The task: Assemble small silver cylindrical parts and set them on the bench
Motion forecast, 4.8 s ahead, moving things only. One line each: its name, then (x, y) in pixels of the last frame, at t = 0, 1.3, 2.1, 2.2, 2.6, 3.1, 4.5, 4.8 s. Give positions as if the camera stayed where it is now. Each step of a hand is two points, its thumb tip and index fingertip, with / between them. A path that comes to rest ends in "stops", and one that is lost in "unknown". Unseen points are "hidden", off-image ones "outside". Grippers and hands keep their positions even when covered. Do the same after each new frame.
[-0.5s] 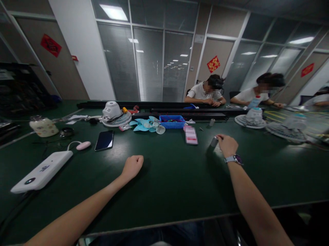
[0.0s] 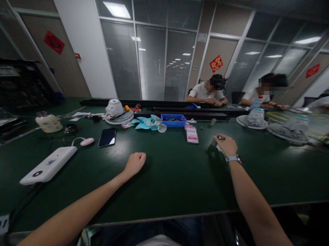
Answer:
silver metal cylinder: (216, 141) (162, 159) (161, 158) (162, 158) (172, 151) (170, 154) (217, 141) (217, 141)
small dark metal insert: hidden (162, 156) (153, 160) stops
left hand: (144, 155)/(141, 162) (160, 157)/(165, 152) (151, 159)/(152, 158) (152, 160)/(153, 157) (148, 151)/(146, 160) (144, 153)/(144, 160) (149, 152)/(146, 161) (147, 150)/(145, 160)
right hand: (214, 137)/(218, 136) (159, 165)/(160, 159) (159, 165)/(159, 156) (160, 164)/(160, 155) (173, 148)/(169, 150) (170, 156)/(168, 149) (214, 139)/(218, 138) (202, 136)/(208, 129)

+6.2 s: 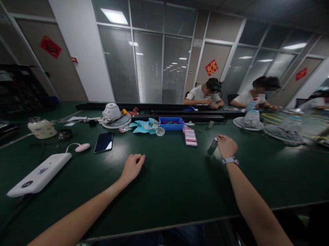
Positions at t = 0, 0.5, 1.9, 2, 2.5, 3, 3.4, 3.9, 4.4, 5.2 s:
silver metal cylinder: (214, 143) (214, 143) (161, 161) (160, 163) (160, 164) (160, 164) (172, 154) (172, 154) (178, 149) (214, 143)
small dark metal insert: (217, 138) hidden (161, 159) (160, 161) (156, 154) (150, 165) stops
left hand: (145, 156)/(142, 165) (145, 155)/(142, 165) (155, 161)/(157, 155) (157, 162)/(160, 156) (155, 156)/(156, 155) (149, 164)/(149, 160) (140, 156)/(145, 157) (139, 158)/(140, 166) stops
right hand: (218, 137)/(219, 136) (217, 138)/(217, 137) (159, 169)/(159, 158) (158, 170)/(157, 160) (158, 171)/(158, 161) (159, 171)/(158, 160) (173, 149)/(169, 151) (173, 150)/(172, 152) (178, 147)/(179, 144) (208, 139)/(218, 132)

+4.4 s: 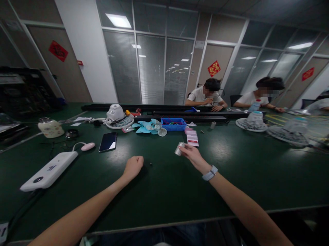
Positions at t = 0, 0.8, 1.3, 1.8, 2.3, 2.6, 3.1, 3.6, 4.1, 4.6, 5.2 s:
silver metal cylinder: (179, 149) (215, 143) (215, 143) (215, 143) (215, 143) (215, 143) (215, 143) (215, 141) (162, 163) (160, 164) (163, 163)
small dark metal insert: (151, 164) (151, 164) (151, 164) (167, 153) (218, 138) (217, 138) (216, 139) (216, 139) (162, 160) (159, 155) (150, 159)
left hand: (142, 158)/(142, 167) (142, 158)/(141, 165) (142, 158)/(142, 163) (142, 158)/(143, 164) (143, 158)/(143, 164) (143, 158)/(143, 164) (143, 158)/(143, 164) (143, 159)/(143, 165) (157, 161)/(160, 156) (157, 156)/(158, 155) (148, 159)/(149, 156)
right hand: (180, 146)/(181, 144) (210, 139)/(220, 133) (154, 172)/(147, 165) (170, 154)/(167, 152) (219, 138)/(220, 137) (218, 138)/(218, 137) (216, 139)/(217, 138) (209, 140)/(214, 140) (159, 170)/(157, 162) (158, 172)/(156, 162) (162, 164)/(161, 157)

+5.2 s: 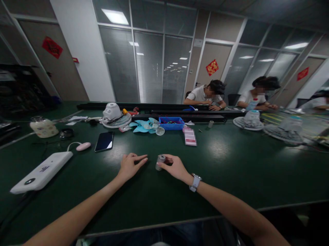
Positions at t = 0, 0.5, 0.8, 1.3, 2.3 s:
silver metal cylinder: (160, 163) (171, 154) (172, 154) (183, 142) hidden
left hand: (145, 159)/(146, 155) (142, 155)/(145, 154) (142, 155)/(145, 154) (142, 155)/(145, 155) (139, 153)/(141, 152)
right hand: (159, 163)/(158, 157) (171, 150)/(169, 151) (170, 150)/(170, 153) (185, 139)/(185, 140) (203, 138)/(210, 129)

